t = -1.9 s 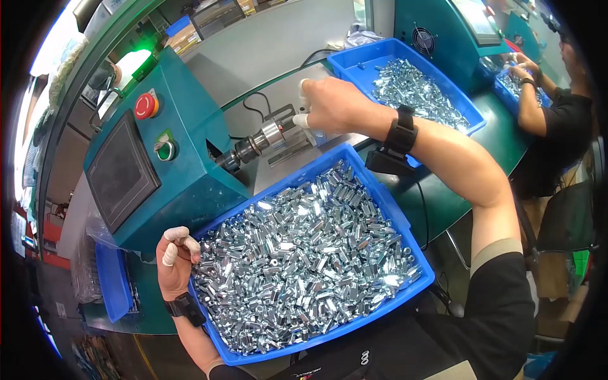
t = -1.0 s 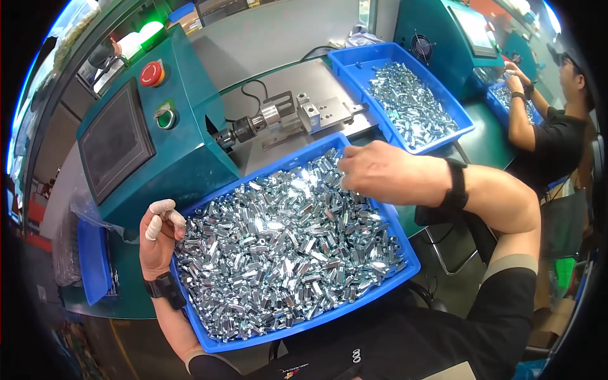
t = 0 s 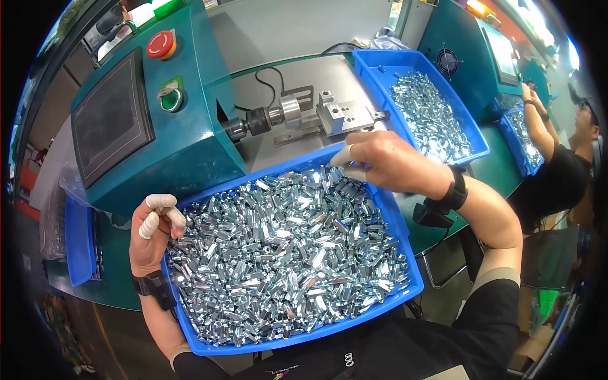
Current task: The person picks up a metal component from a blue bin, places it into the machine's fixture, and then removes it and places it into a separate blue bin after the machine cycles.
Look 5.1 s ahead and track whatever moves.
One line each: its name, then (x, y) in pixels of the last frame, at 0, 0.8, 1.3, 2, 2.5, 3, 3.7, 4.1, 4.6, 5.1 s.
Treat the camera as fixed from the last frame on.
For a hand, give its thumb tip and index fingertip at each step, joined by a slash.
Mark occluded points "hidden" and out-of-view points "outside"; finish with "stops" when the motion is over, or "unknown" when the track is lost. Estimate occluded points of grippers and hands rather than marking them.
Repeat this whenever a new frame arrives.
silver hex metal fitting: (337, 168) (333, 96) (325, 100) (328, 102) (330, 102) (327, 86) hidden hidden hidden hidden
right hand: (351, 171)/(342, 163) (346, 100)/(334, 92) (343, 101)/(329, 96) (353, 115)/(332, 96) (352, 125)/(337, 98) (338, 92)/(330, 82) (295, 67)/(284, 68) (315, 73)/(315, 86) (326, 119)/(305, 111) (314, 124)/(307, 120)

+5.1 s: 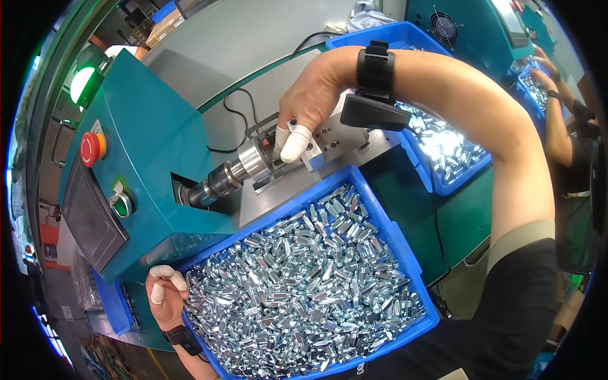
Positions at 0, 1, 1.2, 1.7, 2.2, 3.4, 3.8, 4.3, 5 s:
sliding steel fixture block: (321, 146) (321, 146) (321, 146) (321, 146) (321, 146) (321, 146) (321, 140) (314, 142) (308, 144)
silver hex metal fitting: hidden hidden (299, 101) hidden hidden (315, 112) (317, 122) (319, 119) hidden
left hand: (156, 287)/(167, 269) (157, 286)/(171, 267) (159, 286)/(172, 267) (159, 286)/(175, 268) (160, 286)/(176, 268) (158, 285)/(173, 267) (159, 285)/(175, 267) (161, 286)/(178, 266) (159, 285)/(180, 264)
right hand: (292, 161)/(291, 142) (310, 109)/(301, 114) (309, 101)/(297, 108) (330, 110)/(315, 121) (342, 103)/(335, 102) (320, 124)/(320, 110) (357, 155)/(331, 114) (353, 156)/(327, 112) (333, 139)/(318, 115)

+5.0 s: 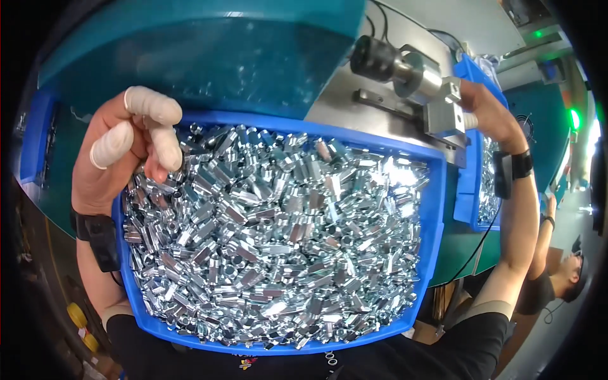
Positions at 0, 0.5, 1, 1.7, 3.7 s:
silver hex metal fitting: hidden hidden (452, 79) (448, 98) (444, 98)
left hand: (119, 128)/(172, 113) (127, 153)/(175, 133) (125, 151)/(179, 132) (127, 136)/(168, 122) (126, 128)/(166, 113)
right hand: (447, 125)/(431, 92) (455, 111)/(440, 89) (460, 90)/(455, 80) (461, 114)/(458, 101) (445, 153)/(444, 104)

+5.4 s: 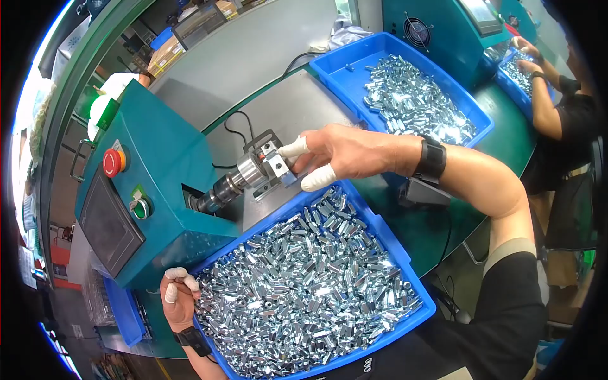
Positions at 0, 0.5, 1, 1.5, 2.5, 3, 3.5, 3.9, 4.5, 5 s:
sliding steel fixture block: (278, 165) (273, 168) (272, 168) (288, 165) (299, 160) (299, 160) (299, 160) (299, 160) (293, 159) (279, 167)
silver hex metal fitting: (274, 154) (268, 158) (267, 158) (283, 144) hidden hidden hidden hidden hidden hidden
silver hex metal fitting: hidden hidden hidden hidden (330, 207) (310, 160) (292, 135) (292, 139) (292, 144) (276, 154)
right hand: (309, 188)/(285, 153) (306, 196)/(280, 158) (303, 188)/(280, 160) (292, 153)/(298, 147) (349, 200)/(337, 188) (320, 171)/(318, 162) (304, 134)/(300, 128) (310, 130)/(296, 130) (316, 165)/(302, 140) (304, 178)/(287, 155)

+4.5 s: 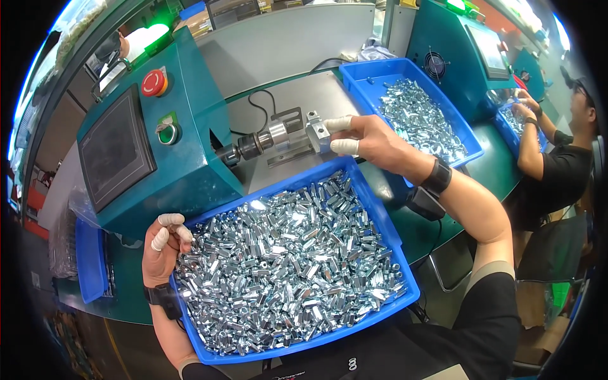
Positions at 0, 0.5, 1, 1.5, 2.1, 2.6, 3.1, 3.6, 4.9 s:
sliding steel fixture block: (318, 134) (304, 137) (297, 140) (293, 140) (321, 135) (327, 133) stops
silver hex metal fitting: (317, 123) (303, 127) (297, 129) (294, 129) (318, 113) hidden hidden hidden hidden
silver hex metal fitting: hidden hidden hidden hidden hidden hidden (340, 205) (331, 115) (321, 118)
right hand: (335, 144)/(325, 123) (324, 152)/(310, 132) (317, 149)/(304, 138) (316, 145)/(303, 140) (317, 118)/(323, 124) (337, 105)/(335, 90) (358, 210)/(350, 207) (334, 127)/(333, 116) (330, 125)/(329, 115)

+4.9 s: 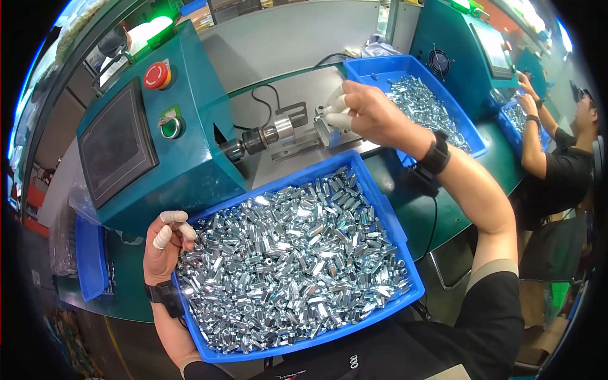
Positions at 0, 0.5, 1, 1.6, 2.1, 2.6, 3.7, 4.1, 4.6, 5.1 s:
sliding steel fixture block: (330, 130) (318, 131) (302, 137) (294, 138) (293, 138) (321, 132) (332, 127) stops
silver hex metal fitting: (326, 113) (317, 118) (303, 122) (299, 123) (298, 124) (325, 107) hidden hidden hidden hidden
silver hex metal fitting: hidden hidden hidden hidden hidden hidden hidden (334, 186) (344, 133) (325, 111)
right hand: (335, 120)/(334, 110) (330, 139)/(320, 122) (329, 146)/(310, 127) (324, 146)/(308, 129) (323, 144)/(305, 130) (324, 113)/(327, 118) (364, 169)/(358, 162) (358, 191)/(358, 189) (349, 147)/(345, 138) (332, 112)/(329, 107)

